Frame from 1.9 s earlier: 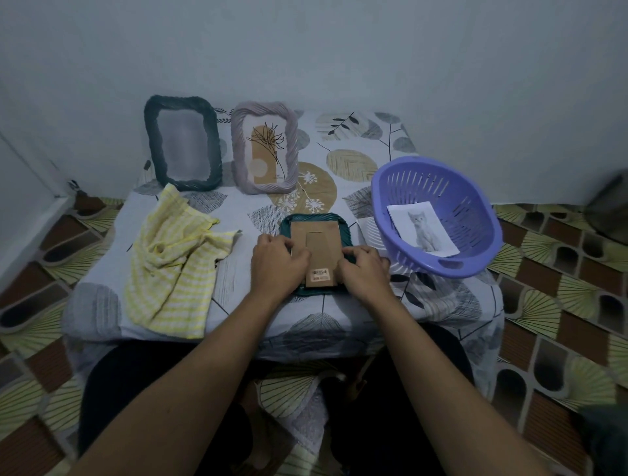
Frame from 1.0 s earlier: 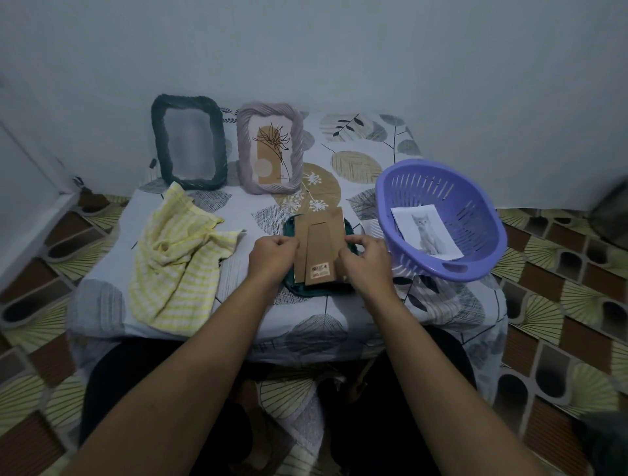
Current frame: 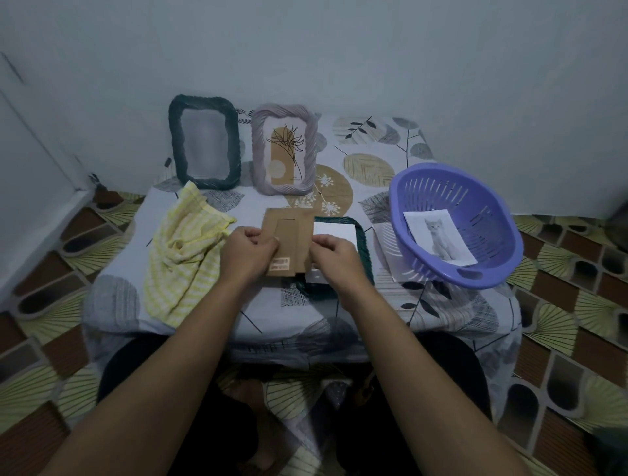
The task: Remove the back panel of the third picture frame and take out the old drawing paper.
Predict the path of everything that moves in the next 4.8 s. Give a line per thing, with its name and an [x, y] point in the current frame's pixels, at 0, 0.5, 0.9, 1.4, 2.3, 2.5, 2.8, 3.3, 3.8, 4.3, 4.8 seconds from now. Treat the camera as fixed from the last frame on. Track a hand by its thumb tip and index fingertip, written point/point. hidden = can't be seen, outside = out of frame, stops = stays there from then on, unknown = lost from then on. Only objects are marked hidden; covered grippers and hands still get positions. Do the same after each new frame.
brown cardboard back panel: [287, 240] [238, 250] [260, 252] [260, 253] [251, 254] stops
white drawing paper: [336, 245] [336, 245] [336, 245] [336, 245] [336, 245] [336, 245] [335, 252] [340, 244] [355, 227] [398, 236] [410, 255]
purple plastic basket: [455, 225] [455, 225] [455, 225] [455, 225] [455, 225] [455, 225] [455, 225] [455, 225] [455, 225] [467, 217] [459, 219]
left hand: [276, 237]/[261, 233] [228, 245]/[217, 244] [247, 252]/[231, 243] [257, 248]/[245, 240] [329, 245]/[309, 230] [330, 247]/[311, 230] [330, 246]/[310, 223] [325, 233]/[325, 203] [328, 221]/[321, 195] [371, 226]/[368, 216] [385, 247]/[383, 247]
right hand: [305, 245]/[303, 240] [247, 260]/[250, 251] [263, 263]/[265, 256] [281, 254]/[283, 238] [354, 261]/[358, 246] [352, 261]/[357, 245] [351, 262]/[357, 245] [352, 262]/[358, 243] [399, 239]/[400, 217] [427, 234]/[424, 223] [417, 240]/[414, 246]

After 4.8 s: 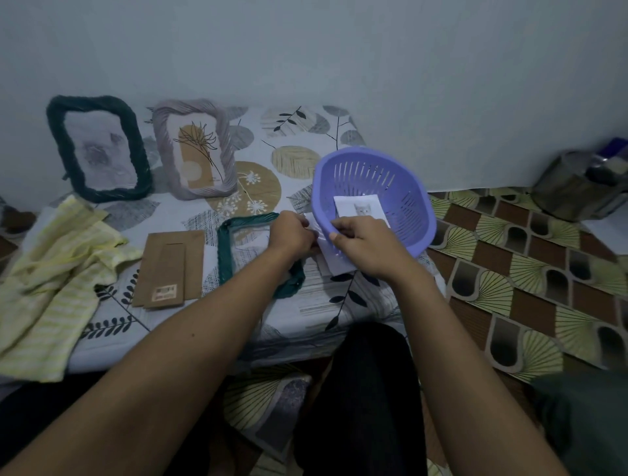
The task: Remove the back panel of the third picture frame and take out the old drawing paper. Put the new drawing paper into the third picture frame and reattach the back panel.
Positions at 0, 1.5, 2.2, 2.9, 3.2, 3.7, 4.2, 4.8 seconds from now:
white drawing paper: [332, 247] [318, 249] stops
paper with cat drawing: [362, 215] [354, 217] [305, 187] [246, 237] [255, 252] stops
left hand: [312, 242]/[310, 242] [317, 211]/[310, 215] [269, 212]/[274, 216] [225, 241]/[217, 232] [238, 255]/[227, 250] [241, 255]/[232, 249] [240, 249]/[230, 243] [151, 266]/[147, 269]
right hand: [332, 232]/[333, 238] [355, 240]/[368, 225] [304, 195]/[312, 205] [263, 238]/[277, 231] [272, 252]/[283, 247] [277, 255]/[293, 242] [276, 250]/[291, 243] [195, 273]/[200, 266]

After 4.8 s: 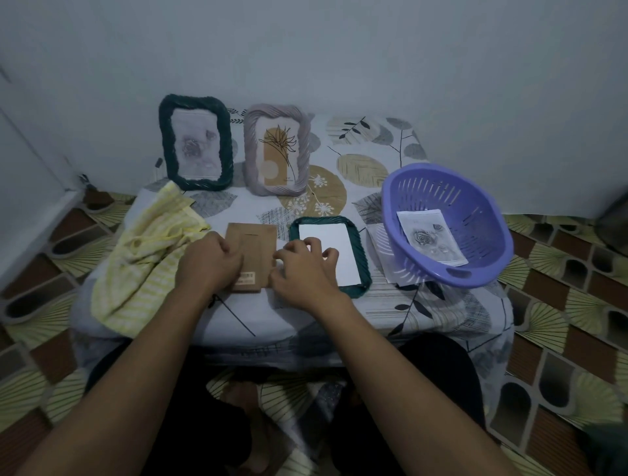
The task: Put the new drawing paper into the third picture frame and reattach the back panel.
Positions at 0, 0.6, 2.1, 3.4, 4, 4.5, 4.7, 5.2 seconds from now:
brown cardboard back panel: [248, 256] [250, 246] [328, 252] [328, 257] [323, 257] stops
left hand: [234, 252]/[230, 254] [222, 237]/[225, 239] [312, 253]/[306, 255] [310, 254]/[305, 258] [310, 257]/[300, 246] [311, 259]/[303, 251] [296, 233]/[297, 229] [298, 218]/[297, 216]
right hand: [276, 263]/[277, 258] [271, 267]/[275, 264] [364, 272]/[364, 256] [358, 274]/[360, 257] [342, 257]/[337, 242] [322, 250]/[322, 230] stops

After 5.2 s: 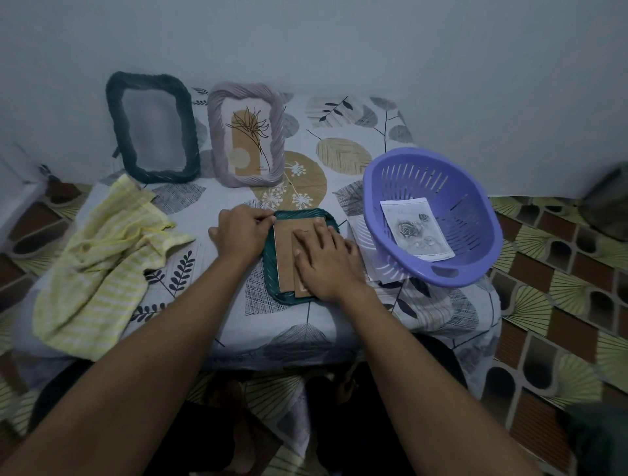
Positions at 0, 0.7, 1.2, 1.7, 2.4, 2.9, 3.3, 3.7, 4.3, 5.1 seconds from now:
left hand: [272, 212]/[271, 210] [270, 213]/[274, 215] [263, 230]/[260, 213] [298, 262]/[261, 225] stops
right hand: [299, 247]/[297, 229] [299, 248]/[297, 229] [299, 248]/[295, 231] [310, 248]/[297, 227] [316, 228]/[329, 217] [315, 231]/[329, 216] [313, 229]/[328, 222] [313, 228]/[330, 216] stops

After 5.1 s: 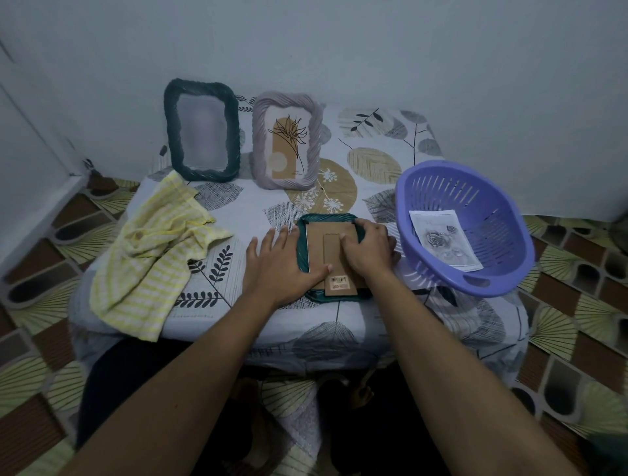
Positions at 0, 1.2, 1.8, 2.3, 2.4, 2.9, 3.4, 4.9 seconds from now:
left hand: [330, 263]/[294, 223] [332, 262]/[296, 222] [317, 293]/[317, 265] [322, 292]/[317, 285] [320, 293]/[316, 287] [320, 273]/[316, 275] [324, 258]/[294, 228] [326, 259]/[294, 226]
right hand: [344, 233]/[357, 219] [340, 249]/[344, 227] [341, 250]/[344, 229] [341, 250]/[344, 229] [340, 250]/[343, 228] [340, 250]/[343, 229] [340, 250]/[341, 229] [371, 287]/[375, 286]

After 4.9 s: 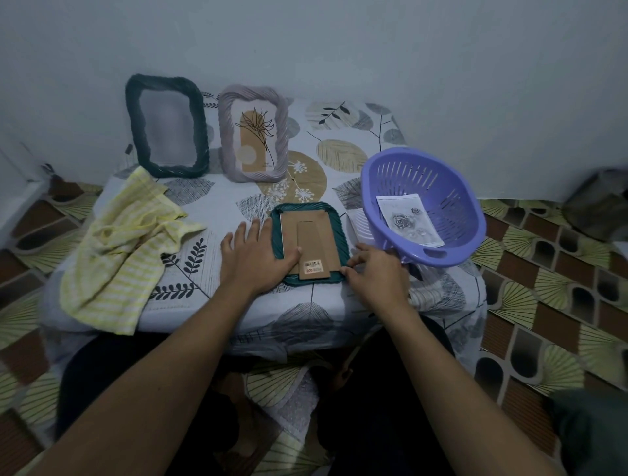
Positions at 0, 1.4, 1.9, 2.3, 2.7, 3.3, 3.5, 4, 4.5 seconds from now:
brown cardboard back panel: [309, 243] [309, 243] [309, 243] [309, 244] [309, 244] [306, 244] [298, 242] [241, 230] hidden
small dark green picture frame: [309, 243] [309, 243] [309, 243] [309, 243] [309, 243] [305, 244] [298, 242] [235, 229] [281, 233]
left hand: [298, 245]/[266, 216] [299, 245]/[267, 217] [298, 245]/[266, 216] [298, 245]/[266, 216] [298, 245]/[266, 215] [299, 245]/[267, 230] [285, 235]/[270, 229] [212, 204]/[216, 193] [284, 203]/[291, 201]
right hand: [343, 268]/[346, 267] [343, 268]/[341, 266] [343, 267]/[343, 264] [344, 264]/[343, 253] [343, 266]/[339, 261] [320, 250]/[317, 228] [314, 248]/[309, 227] [259, 241]/[257, 226] [306, 196]/[293, 196]

